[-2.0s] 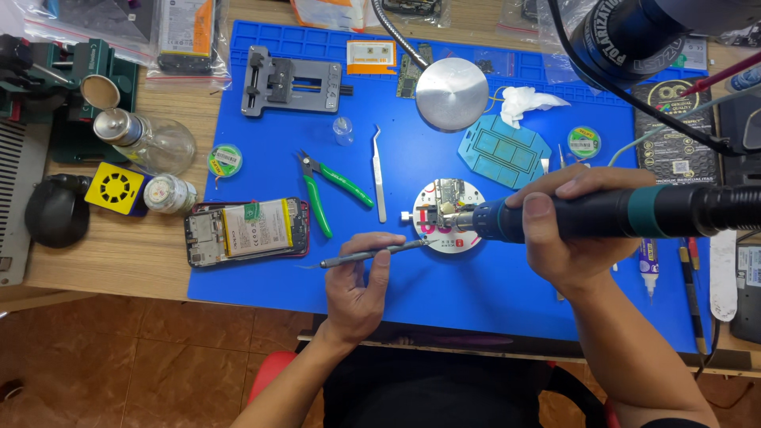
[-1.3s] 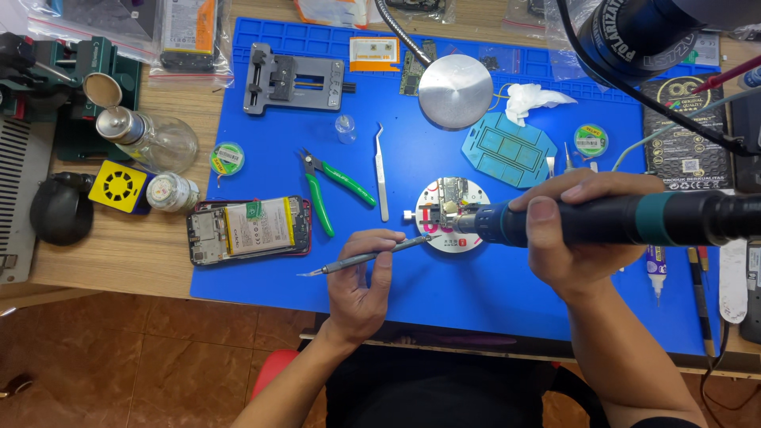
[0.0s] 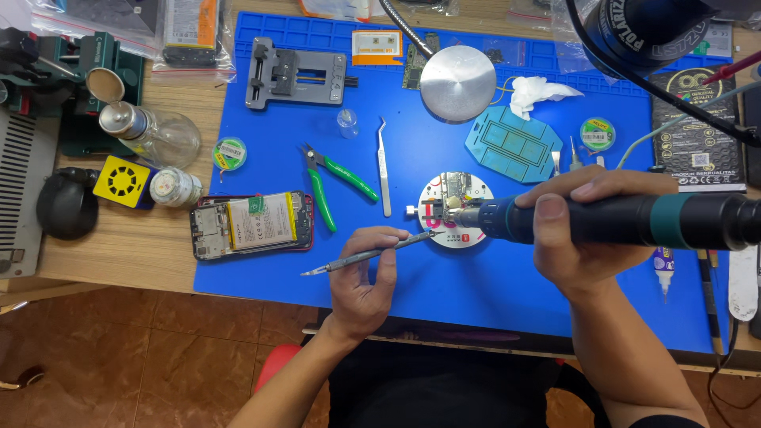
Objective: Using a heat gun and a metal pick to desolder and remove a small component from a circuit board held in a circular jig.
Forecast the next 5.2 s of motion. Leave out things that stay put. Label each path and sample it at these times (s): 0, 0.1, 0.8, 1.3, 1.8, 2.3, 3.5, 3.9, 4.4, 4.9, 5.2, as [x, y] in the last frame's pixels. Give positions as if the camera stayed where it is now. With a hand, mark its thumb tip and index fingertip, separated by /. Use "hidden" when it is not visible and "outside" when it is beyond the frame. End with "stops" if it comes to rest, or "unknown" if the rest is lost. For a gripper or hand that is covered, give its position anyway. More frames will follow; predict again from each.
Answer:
black and teal heat gun: [612, 220] [615, 220] [616, 222] [610, 219] [617, 219] [625, 211] [639, 217] [641, 216] [625, 221] [625, 218] [635, 216]
thin metal pick: [370, 254] [370, 253] [371, 254] [372, 254] [372, 254] [371, 253] [383, 238] [362, 237] [344, 239] [367, 241] [374, 236]
left hand: [391, 249]/[395, 242] [391, 249]/[395, 242] [393, 250]/[397, 241] [393, 250]/[397, 241] [394, 250]/[398, 241] [393, 249]/[397, 240] [404, 236]/[411, 223] [383, 233]/[385, 219] [358, 233]/[359, 221] [388, 237]/[392, 227] [394, 232]/[398, 219]
right hand: [549, 190]/[594, 189] [552, 189]/[601, 189] [552, 193]/[599, 188] [547, 188]/[593, 186] [555, 185]/[601, 186] [561, 181]/[606, 179] [573, 186]/[619, 183] [578, 185]/[624, 184] [561, 188]/[613, 188] [562, 188]/[608, 186] [572, 184]/[619, 182]

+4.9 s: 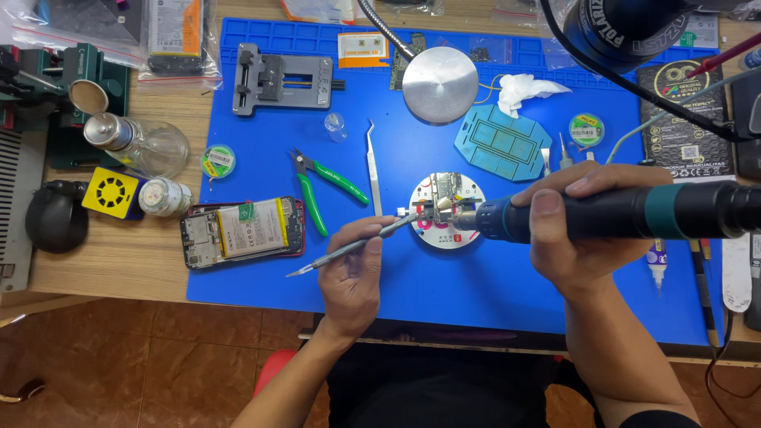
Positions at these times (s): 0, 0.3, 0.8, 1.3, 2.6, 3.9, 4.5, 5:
black and teal heat gun: [608, 215] [618, 213] [613, 214] [608, 217] [601, 214] [603, 217] [617, 211] [624, 205]
thin metal pick: [354, 245] [362, 240] [370, 238] [374, 236] [368, 236] [349, 242] stops
left hand: [376, 240]/[380, 231] [382, 236]/[385, 222] [391, 235]/[397, 221] [394, 234]/[400, 220] [388, 234]/[393, 221] [366, 239]/[371, 227] stops
right hand: [545, 187]/[590, 184] [554, 183]/[601, 180] [550, 185]/[596, 182] [545, 187]/[590, 185] [539, 185]/[584, 182] [540, 187]/[585, 184] [554, 181]/[601, 177] [561, 173]/[606, 172]

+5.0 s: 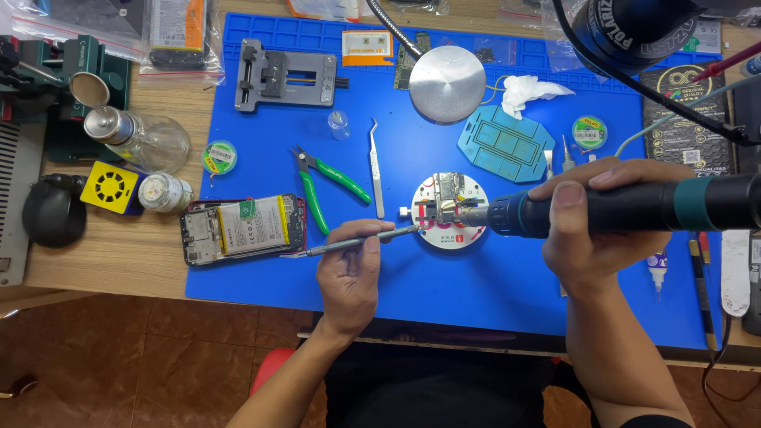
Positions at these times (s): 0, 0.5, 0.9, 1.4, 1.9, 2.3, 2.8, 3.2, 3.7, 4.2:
black and teal heat gun: [631, 208] [624, 213] [627, 211] [623, 216] [607, 221] [604, 224] [591, 219] [564, 205] [547, 188] [551, 194]
right hand: [569, 176]/[614, 175] [561, 183]/[607, 181] [564, 182]/[608, 182] [560, 185]/[604, 183] [543, 192]/[589, 186] [540, 193]/[588, 190] [530, 187]/[574, 184] [502, 180]/[546, 174] [485, 167]/[526, 160] [491, 170]/[532, 166]

